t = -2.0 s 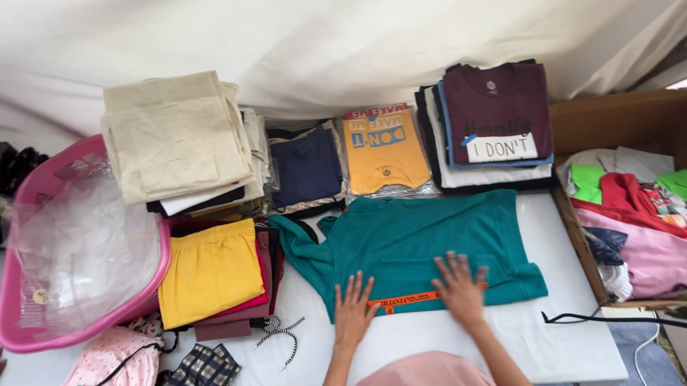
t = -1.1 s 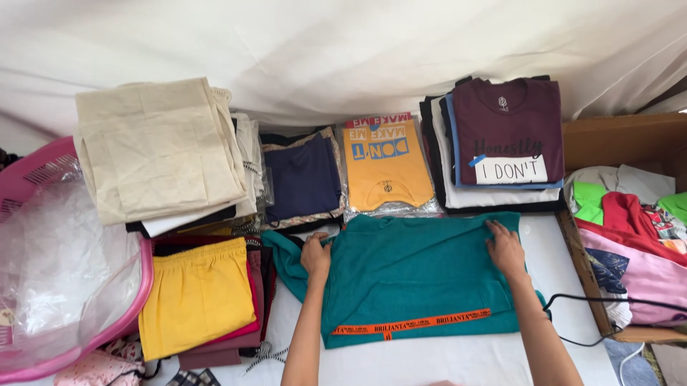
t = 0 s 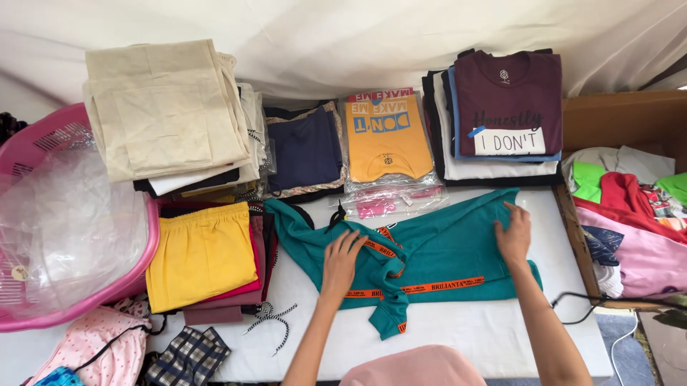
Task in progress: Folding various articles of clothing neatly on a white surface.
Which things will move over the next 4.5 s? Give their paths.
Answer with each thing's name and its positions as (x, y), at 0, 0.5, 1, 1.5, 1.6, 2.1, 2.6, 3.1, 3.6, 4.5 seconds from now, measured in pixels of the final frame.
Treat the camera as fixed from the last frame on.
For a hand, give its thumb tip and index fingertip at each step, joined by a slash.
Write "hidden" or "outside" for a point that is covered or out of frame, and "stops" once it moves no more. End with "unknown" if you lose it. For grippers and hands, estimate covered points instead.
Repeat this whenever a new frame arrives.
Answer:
left hand: (352, 258)/(366, 239) (333, 203)/(330, 202) (341, 202)/(324, 201) (341, 217)/(326, 207) (341, 230)/(328, 221) (335, 213)/(331, 218) (340, 221)/(328, 215) (335, 282)/(331, 274) (355, 329)/(349, 311) (346, 283)/(352, 278)
right hand: (497, 221)/(506, 201) (487, 206)/(481, 197) (497, 210)/(506, 203) (495, 211)/(513, 206) (504, 208)/(517, 202) (508, 212)/(514, 205) (466, 222)/(481, 203) (383, 320)/(394, 299) (357, 355)/(353, 324) (401, 346)/(383, 333)

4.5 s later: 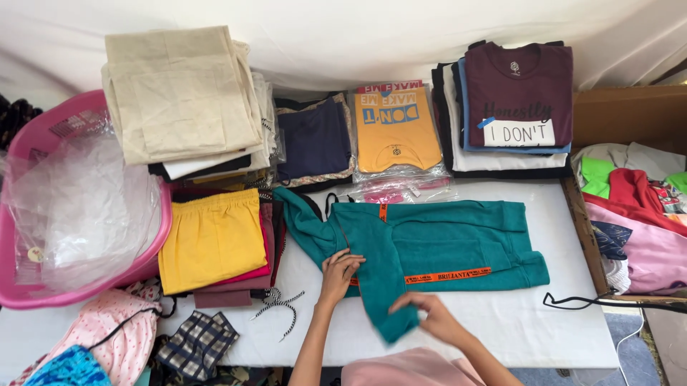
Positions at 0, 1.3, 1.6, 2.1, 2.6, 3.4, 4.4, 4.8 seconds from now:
teal hoodie with orange stripes: (416, 246) (414, 242) (416, 239) (410, 239) (411, 242) (424, 245) (434, 245) (413, 246)
left hand: (359, 263)/(364, 260) (367, 218)/(365, 199) (383, 233)/(364, 204) (386, 241)/(375, 215) (384, 244)/(373, 220) (367, 237)/(359, 221) (396, 259)/(391, 232) (300, 243)/(302, 236)
right hand: (413, 322)/(395, 309) (471, 227)/(476, 225) (476, 223)/(489, 215) (420, 237)/(438, 209) (443, 242)/(458, 217) (443, 248)/(456, 223) (452, 221)/(458, 216) (515, 224)/(533, 226)

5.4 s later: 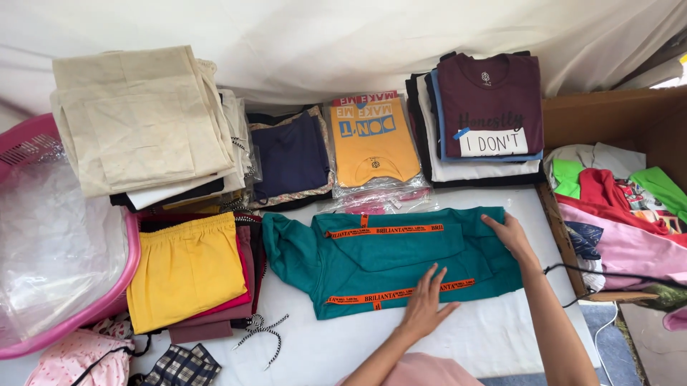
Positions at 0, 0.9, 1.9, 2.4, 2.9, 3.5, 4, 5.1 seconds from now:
teal hoodie with orange stripes: (399, 261) (354, 260) (351, 259) (366, 261) (370, 260) (364, 264) (372, 264) (400, 273)
left hand: (460, 305)/(440, 267) (340, 289)/(325, 278) (291, 260)/(270, 258) (380, 289)/(380, 285) (362, 296)/(349, 269) (340, 269)/(317, 257) (351, 255)/(330, 243) (355, 282)/(329, 274)
right hand: (482, 217)/(489, 221) (334, 225)/(336, 210) (360, 273)/(363, 242) (389, 241)/(382, 229) (397, 229)/(394, 215) (370, 268)/(370, 241) (449, 288)/(443, 277) (429, 278)/(447, 264)

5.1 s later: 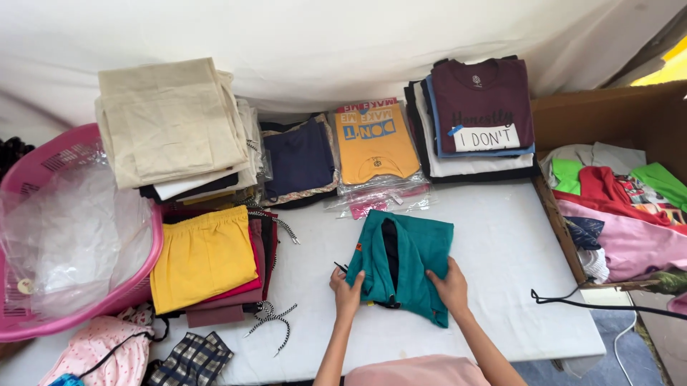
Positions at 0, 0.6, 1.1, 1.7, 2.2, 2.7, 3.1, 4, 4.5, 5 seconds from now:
teal hoodie with orange stripes: (403, 264) (414, 256) (412, 248) (411, 252) (409, 249) (411, 249) (410, 248) (409, 251) (408, 254) (412, 250)
left hand: (360, 272)/(336, 266) (384, 227)/(371, 217) (414, 244)/(420, 236) (406, 250)/(412, 242) (390, 250)/(385, 232) (389, 249)/(388, 239) (388, 246)/(384, 226) (375, 266)/(377, 246) (372, 265)/(366, 247) (382, 262)/(370, 252)
right hand: (430, 268)/(448, 256) (396, 259)/(393, 245) (410, 260)/(408, 250) (403, 259)/(404, 253) (423, 248)/(427, 233) (439, 251)/(432, 233) (434, 250)/(436, 227) (442, 261)/(439, 238) (443, 253)/(445, 237) (438, 239)/(449, 239)

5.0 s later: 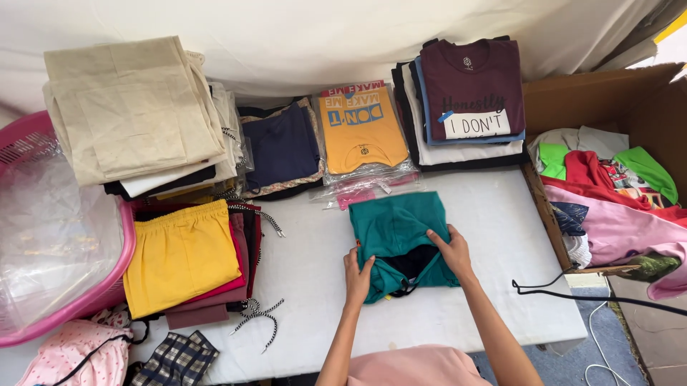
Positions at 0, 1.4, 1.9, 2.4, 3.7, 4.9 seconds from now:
teal hoodie with orange stripes: (403, 243) (395, 249) (385, 248) (389, 250) (380, 256) (363, 215)
left hand: (372, 257)/(359, 247) (365, 251)/(362, 250) (342, 253)/(341, 250) (359, 254)/(347, 251) (349, 265)/(335, 253) (329, 224)/(316, 212)
right hand: (429, 232)/(439, 230) (423, 243)/(431, 233) (421, 242)/(423, 239) (413, 247)/(419, 234) (403, 259)/(408, 244) (390, 210)/(390, 198)

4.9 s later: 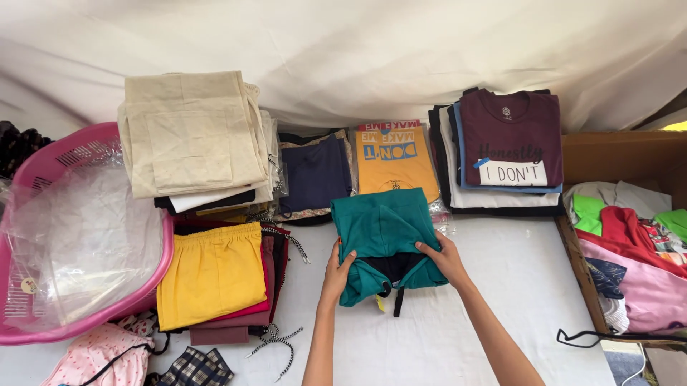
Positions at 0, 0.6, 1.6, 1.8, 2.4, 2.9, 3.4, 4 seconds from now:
teal hoodie with orange stripes: (386, 243) (380, 263) (321, 171) stops
folded beige cargo trousers: (194, 134) (194, 134) (194, 134) (194, 134) (190, 124) (173, 123) (178, 128) (189, 130)
left hand: (354, 250)/(342, 237) (351, 268)/(339, 258) (328, 180)/(313, 160) (325, 181)/(311, 163) (261, 157)/(206, 119) (241, 156)/(191, 117) (222, 156)/(188, 136) (368, 291)/(353, 264)
right hand: (417, 243)/(418, 231) (408, 261)/(411, 251) (354, 187)/(353, 163) (354, 188)/(350, 167) (342, 193)/(353, 168) (354, 207)/(362, 184) (442, 276)/(445, 264) (447, 307)/(445, 297)

